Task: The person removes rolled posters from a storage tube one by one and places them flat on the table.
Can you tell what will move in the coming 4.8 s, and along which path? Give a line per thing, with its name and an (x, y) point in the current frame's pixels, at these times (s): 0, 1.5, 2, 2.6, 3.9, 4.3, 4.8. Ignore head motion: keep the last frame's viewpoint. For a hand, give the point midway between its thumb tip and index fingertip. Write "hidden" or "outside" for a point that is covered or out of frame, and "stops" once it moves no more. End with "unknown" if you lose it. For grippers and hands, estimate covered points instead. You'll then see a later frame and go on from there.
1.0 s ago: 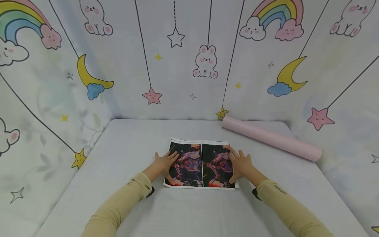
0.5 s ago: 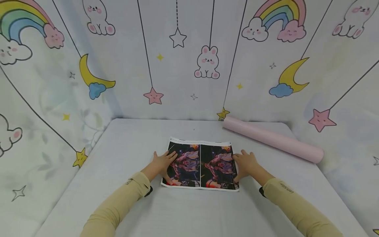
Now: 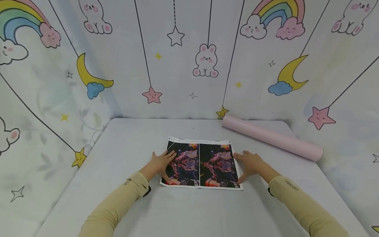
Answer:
poster with two dark photos: (200, 165) (200, 164) (200, 164) (199, 161) (201, 150) (203, 152) (203, 154)
right hand: (237, 169) (238, 168) (236, 170) (231, 172) (214, 183) (212, 188) (218, 169)

